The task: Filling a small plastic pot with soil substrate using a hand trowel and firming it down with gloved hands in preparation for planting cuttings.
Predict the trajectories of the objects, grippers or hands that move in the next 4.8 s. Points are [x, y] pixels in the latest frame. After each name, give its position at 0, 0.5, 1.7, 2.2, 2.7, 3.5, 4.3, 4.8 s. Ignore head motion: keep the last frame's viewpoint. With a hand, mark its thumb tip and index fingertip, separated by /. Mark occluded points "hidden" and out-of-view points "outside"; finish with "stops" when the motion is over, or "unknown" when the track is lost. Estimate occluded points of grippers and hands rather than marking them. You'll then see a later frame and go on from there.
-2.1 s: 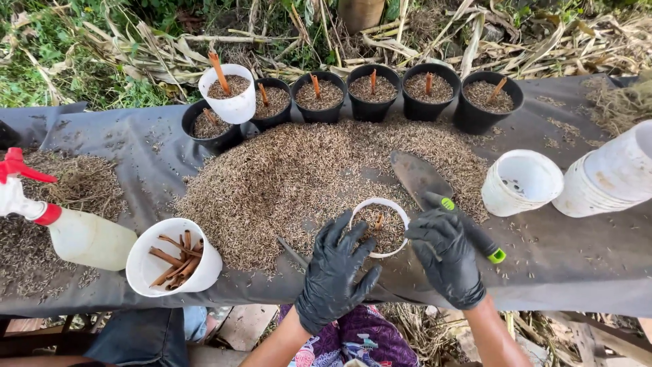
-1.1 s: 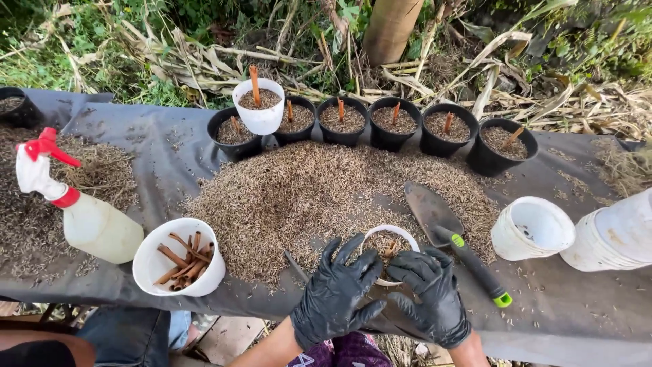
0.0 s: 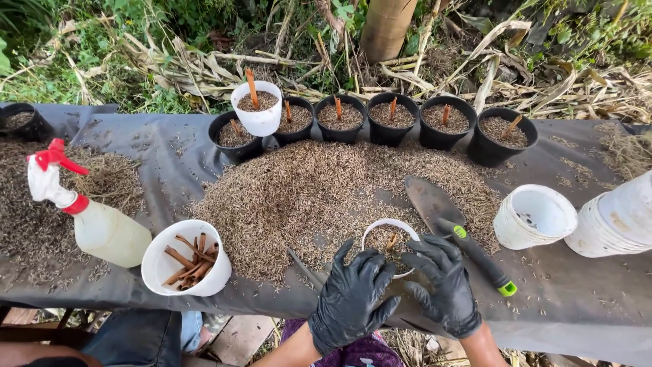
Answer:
left hand: [402, 292]/[396, 264] [392, 274]/[394, 252] [381, 284]/[363, 227] [336, 239]/[380, 232] [339, 244]/[363, 229] [392, 267]/[389, 236] [358, 236]/[377, 236] [391, 272]/[397, 240]
right hand: [403, 277]/[404, 252] [433, 273]/[438, 255] [435, 269]/[432, 255] [396, 272]/[392, 257] [399, 275]/[397, 254] [431, 279]/[435, 218] [434, 259]/[424, 229] [408, 272]/[391, 243]

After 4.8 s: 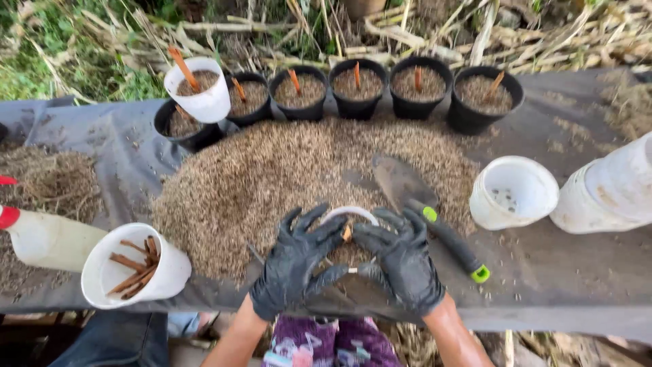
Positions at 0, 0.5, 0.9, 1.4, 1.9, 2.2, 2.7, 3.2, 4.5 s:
white plastic pot with soil and a cutting: [349, 238] [347, 239] [343, 238] [346, 237] [349, 238] [346, 244] [349, 238] [292, 111] [251, 82]
left hand: [347, 266]/[354, 230] [336, 287]/[340, 247] [339, 297]/[340, 262] [328, 270]/[339, 251] [341, 293]/[357, 255] [331, 306]/[327, 258] [305, 284]/[288, 247] [276, 272]/[274, 249] [276, 270]/[278, 253]
right hand: [363, 265]/[350, 233] [403, 253]/[401, 206] [342, 272]/[350, 257] [351, 274]/[354, 256] [349, 280]/[351, 255] [364, 275]/[368, 243] [375, 265]/[371, 235] [324, 129]/[325, 115] [318, 142]/[317, 104]

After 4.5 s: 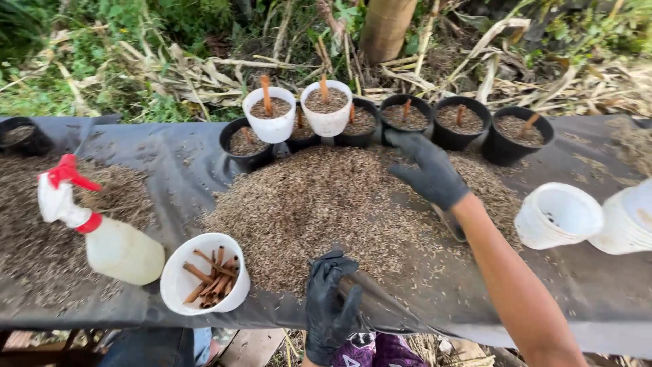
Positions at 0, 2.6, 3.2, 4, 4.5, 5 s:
white plastic pot with drainage holes: hidden [447, 227] [391, 258] [390, 261] [393, 259] [366, 260]
hand trowel with black and green handle: [452, 224] [452, 224] [478, 233] [533, 170] [487, 197] [474, 210]
left hand: [357, 282]/[354, 267] outside [392, 290]/[373, 250] [394, 298]/[370, 256] [393, 296]/[378, 256] [375, 295]/[349, 273]
right hand: [390, 165]/[388, 132] [459, 265]/[465, 247] [484, 259]/[497, 246] [540, 162]/[584, 172] [504, 204]/[516, 199] [480, 220]/[514, 247]

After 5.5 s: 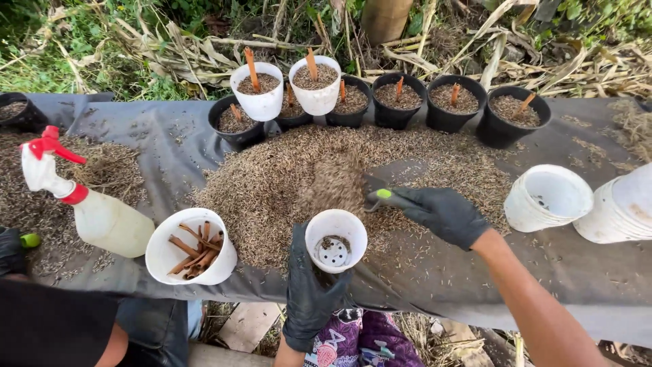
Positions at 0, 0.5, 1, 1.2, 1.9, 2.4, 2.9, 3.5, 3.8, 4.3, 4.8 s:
white plastic pot with drainage holes: [335, 241] [340, 246] [335, 247] [340, 233] [329, 229] [355, 214] [329, 198] [324, 215] [308, 216] [306, 212] [352, 208]
hand trowel with black and green handle: [384, 195] [370, 193] [405, 184] [432, 173] [397, 179] [389, 167] [486, 211] [370, 206] [379, 207] [435, 186] [403, 176]
left hand: [349, 270]/[297, 228] [357, 273]/[303, 231] [351, 272]/[300, 225] [356, 257]/[305, 209] [349, 248]/[310, 211] [364, 235]/[329, 190] [342, 221]/[299, 173] [344, 240]/[281, 190] [320, 244]/[254, 196] [327, 236]/[269, 198] [369, 229]/[317, 181]
right hand: [401, 207]/[394, 192] [386, 213]/[385, 206] [423, 196]/[423, 178] [454, 182]/[451, 171] [431, 168]/[436, 173] [418, 122]/[426, 141] [529, 219]/[527, 202] [394, 220]/[399, 211] [407, 225]/[405, 214] [459, 198]/[454, 177] [426, 154]/[450, 160]

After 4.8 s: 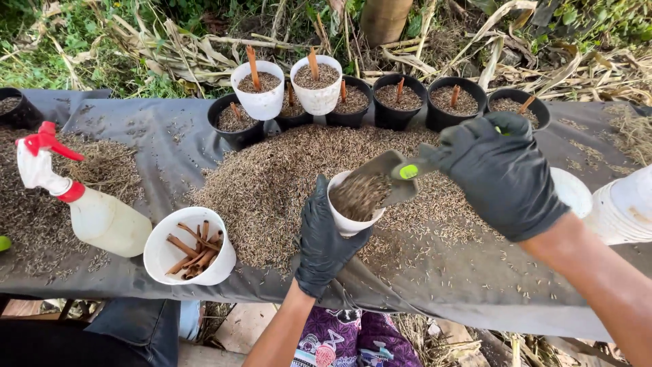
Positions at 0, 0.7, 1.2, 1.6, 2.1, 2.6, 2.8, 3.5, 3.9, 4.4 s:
white plastic pot with drainage holes: [356, 204] [286, 196] [289, 220] [282, 209] [319, 212] [363, 214] [355, 211] [372, 218] [390, 227] [391, 228]
hand trowel with black and green handle: [406, 172] [476, 218] [366, 187] [372, 192] [440, 178] [422, 180] [442, 174] [454, 191] stops
left hand: [372, 225]/[320, 176] [312, 216]/[246, 183] [313, 239]/[249, 203] [309, 227]/[242, 194] [338, 235]/[282, 195] [378, 239]/[328, 190] [374, 236]/[324, 183] [385, 245]/[341, 190] [405, 256]/[372, 195] [403, 255]/[362, 192]
right hand: [431, 150]/[455, 155] [509, 225]/[537, 244] [391, 201]/[400, 193] [398, 209]/[402, 200] [465, 192]/[460, 168] [452, 166]/[475, 167] [476, 158]/[506, 152] [477, 217]/[476, 194] [461, 215]/[466, 195] [425, 232]/[423, 201]

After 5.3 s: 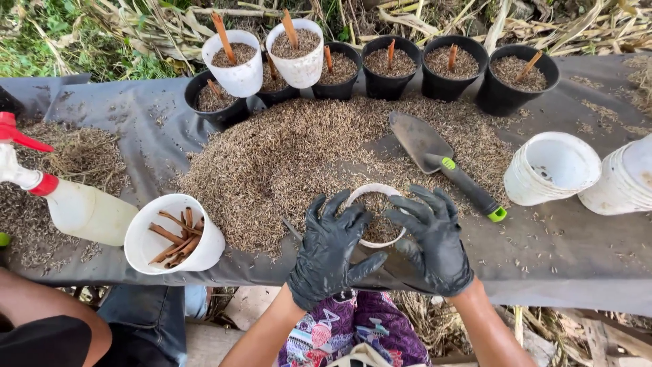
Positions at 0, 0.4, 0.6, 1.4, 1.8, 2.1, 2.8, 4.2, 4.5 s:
brown stick cutting: hidden hidden hidden hidden hidden hidden [176, 222] [387, 210] [402, 204]
left hand: [387, 258]/[378, 210] [388, 257]/[384, 215] [390, 254]/[390, 217] [385, 263]/[380, 218] [183, 234]/[188, 231] [199, 213]/[197, 219] [165, 214]/[157, 211] [381, 212]/[397, 184] [379, 209]/[382, 167]
right hand: [382, 215]/[392, 190] [421, 234]/[414, 205] [423, 229]/[415, 206] [437, 223]/[422, 204] [435, 221]/[418, 206] [431, 223]/[414, 212] [432, 225]/[412, 213] [372, 219]/[378, 203] [395, 207]/[394, 199]

